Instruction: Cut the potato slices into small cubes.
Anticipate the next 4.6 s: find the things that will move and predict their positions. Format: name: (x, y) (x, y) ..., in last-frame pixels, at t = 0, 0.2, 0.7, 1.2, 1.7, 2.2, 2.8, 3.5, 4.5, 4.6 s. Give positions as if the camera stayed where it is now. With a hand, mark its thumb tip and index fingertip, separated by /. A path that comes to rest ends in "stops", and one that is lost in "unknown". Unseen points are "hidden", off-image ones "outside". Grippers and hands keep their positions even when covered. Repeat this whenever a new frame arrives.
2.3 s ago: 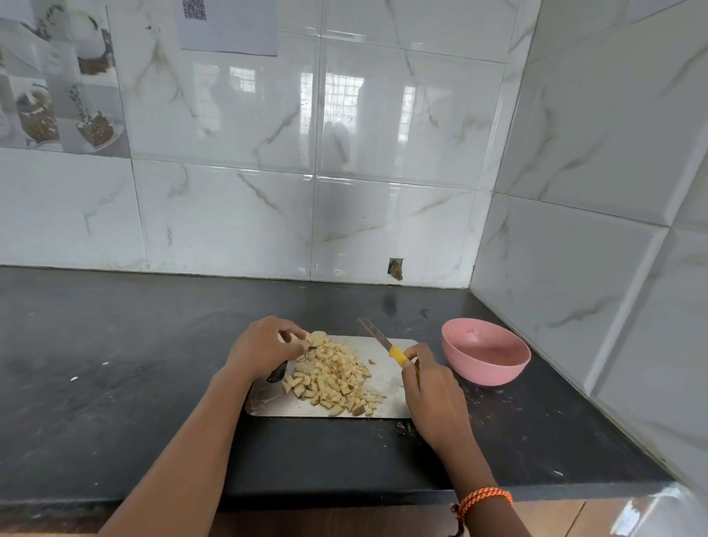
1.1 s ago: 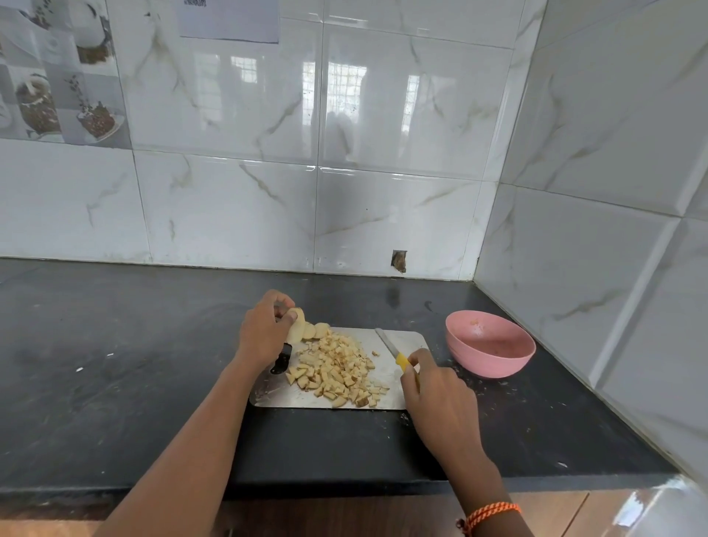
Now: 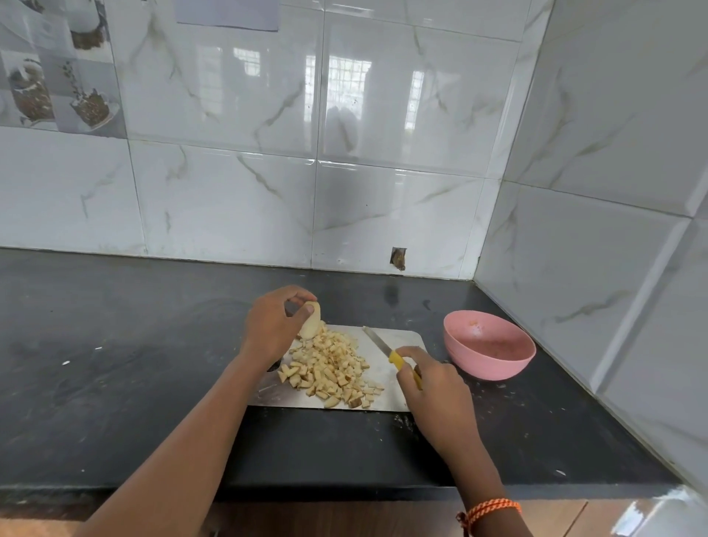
yellow-handled knife: (393, 355) (396, 347) (406, 344) (415, 347) (403, 347) (407, 347) (407, 355) (399, 361) stops
potato slice: (310, 320) (325, 308) (360, 305) (378, 347) stops
left hand: (311, 303)/(314, 299) (319, 292)/(323, 287) (352, 291)/(355, 285) (370, 318)/(376, 317) (366, 318)/(373, 316) (341, 311)/(352, 310) (383, 349)/(373, 336) (385, 349)/(377, 342) (381, 347)/(367, 347) (381, 348)/(370, 341)
right hand: (404, 363)/(395, 348) (406, 360)/(395, 342) (421, 351)/(410, 340) (430, 351)/(420, 341) (423, 353)/(409, 341) (424, 353)/(411, 340) (416, 354)/(411, 342) (399, 367)/(399, 361) stops

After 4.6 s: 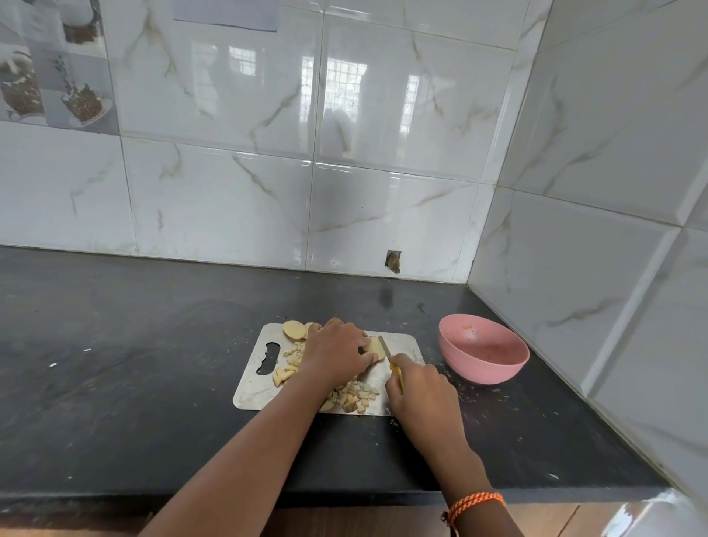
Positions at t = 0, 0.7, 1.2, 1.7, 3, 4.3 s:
yellow-handled knife: (394, 365) (400, 382) (391, 356) (390, 364) (390, 362) (395, 382)
right hand: (394, 369)/(390, 361) (403, 390)/(399, 384) (396, 363)/(389, 350) (391, 369)/(388, 364) (394, 371)/(388, 363) (394, 386)/(389, 377)

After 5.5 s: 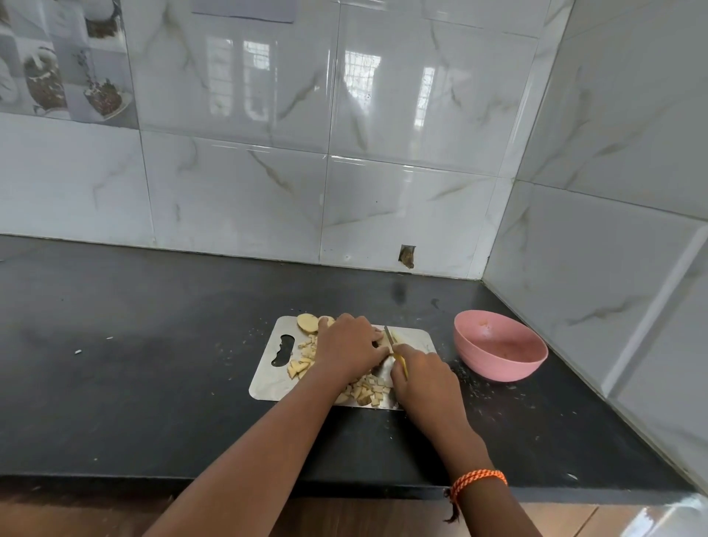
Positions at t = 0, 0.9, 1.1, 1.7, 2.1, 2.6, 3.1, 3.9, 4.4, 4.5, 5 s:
yellow-handled knife: (396, 354) (403, 371) (397, 352) (393, 354) (399, 380) (396, 360) (394, 348) (409, 383) (390, 352) (394, 350) (388, 357)
left hand: (387, 342)/(380, 335) (386, 343)/(379, 340) (387, 343)/(379, 336) (387, 342)/(376, 340) (388, 343)/(374, 336) (386, 342)/(374, 339) (380, 339)/(372, 343) (379, 343)/(367, 354) (377, 340)/(374, 345) (376, 341)/(372, 346) (372, 340)/(365, 355)
right hand: (398, 357)/(393, 352) (405, 374)/(402, 374) (401, 358)/(397, 356) (397, 360)/(391, 354) (400, 385)/(396, 380) (398, 365)/(394, 362) (398, 351)/(391, 339) (409, 390)/(404, 369) (395, 355)/(391, 355) (397, 354)/(392, 350) (392, 364)/(386, 359)

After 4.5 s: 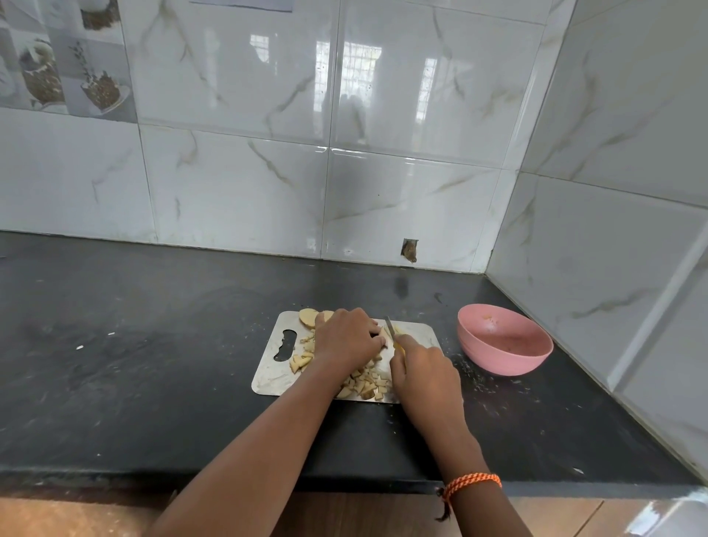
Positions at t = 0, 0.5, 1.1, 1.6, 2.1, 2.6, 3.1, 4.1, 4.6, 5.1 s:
yellow-handled knife: (397, 344) (391, 351) (411, 358) (393, 350) (400, 373) (426, 345) (415, 356) (411, 356) (405, 358) (418, 351)
left hand: (379, 335)/(374, 341) (374, 334)/(368, 349) (376, 335)/(372, 343) (372, 334)/(376, 340) (379, 333)/(378, 337) (362, 329)/(367, 341) (375, 331)/(379, 335) (370, 330)/(375, 341) (368, 329)/(373, 339) (379, 328)/(384, 328)
right hand: (400, 348)/(396, 344) (395, 358)/(389, 353) (415, 369)/(406, 346) (396, 354)/(392, 349) (401, 377)/(395, 374) (428, 352)/(421, 339) (419, 357)/(413, 349) (414, 359)/(406, 344) (410, 360)/(402, 345) (424, 356)/(416, 341)

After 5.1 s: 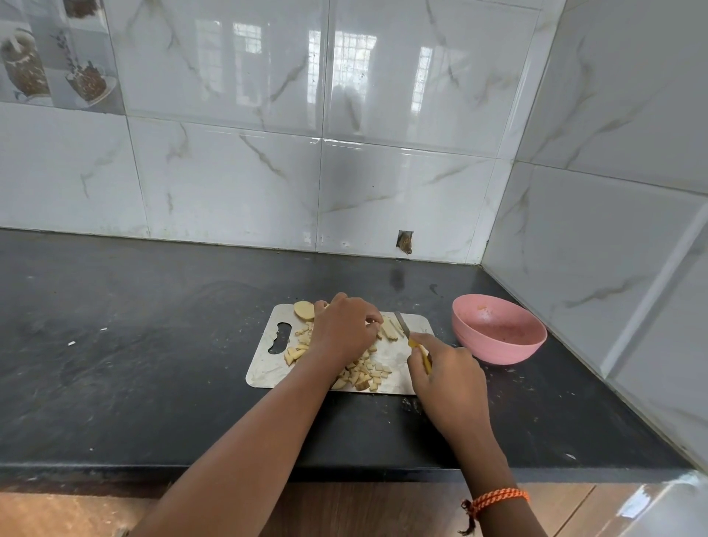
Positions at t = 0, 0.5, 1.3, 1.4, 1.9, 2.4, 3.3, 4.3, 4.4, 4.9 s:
yellow-handled knife: (412, 341) (415, 342) (415, 342) (415, 341) (427, 342) (421, 340) (423, 339) (420, 346) stops
left hand: (373, 319)/(379, 320) (381, 322)/(386, 317) (378, 320)/(386, 322) (378, 320)/(387, 322) (361, 310)/(376, 307) (368, 311)/(385, 310) (395, 327)/(395, 318) (361, 323)/(379, 328) (365, 323)/(378, 329) (371, 324)/(385, 313)
right hand: (418, 346)/(410, 331) (422, 343)/(414, 329) (420, 342)/(416, 327) (422, 344)/(416, 328) (433, 341)/(428, 332) (428, 343)/(421, 336) (427, 339)/(422, 331) (420, 347)/(420, 346) (420, 347)/(419, 347) (421, 348)/(418, 339)

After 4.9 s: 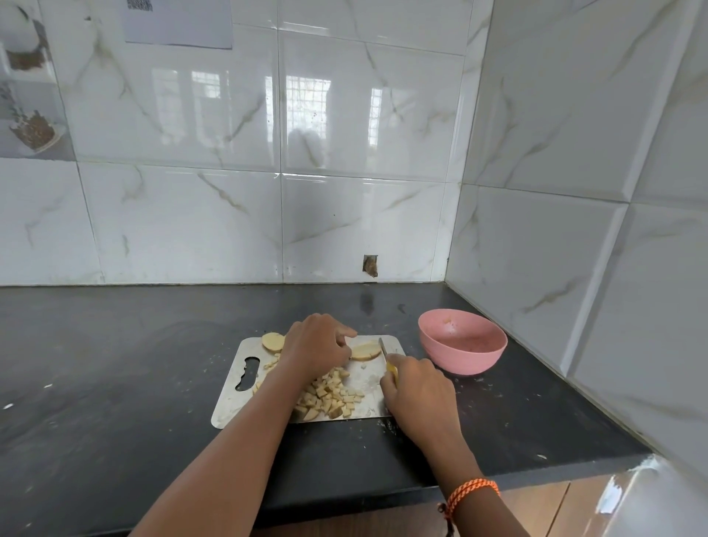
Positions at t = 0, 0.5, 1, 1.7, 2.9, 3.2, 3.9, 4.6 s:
left hand: (341, 349)/(355, 336) (358, 340)/(362, 329) (369, 351)/(371, 337) (370, 350)/(372, 339) (374, 351)/(370, 337) (372, 341)/(367, 346) (374, 350)/(365, 345) (366, 344)/(355, 342)
right hand: (391, 367)/(387, 358) (393, 364)/(389, 368) (389, 362)/(388, 359) (391, 361)/(387, 353) (392, 358)/(389, 349) (398, 359)/(393, 360) (390, 359)/(386, 355) (393, 378)/(387, 377)

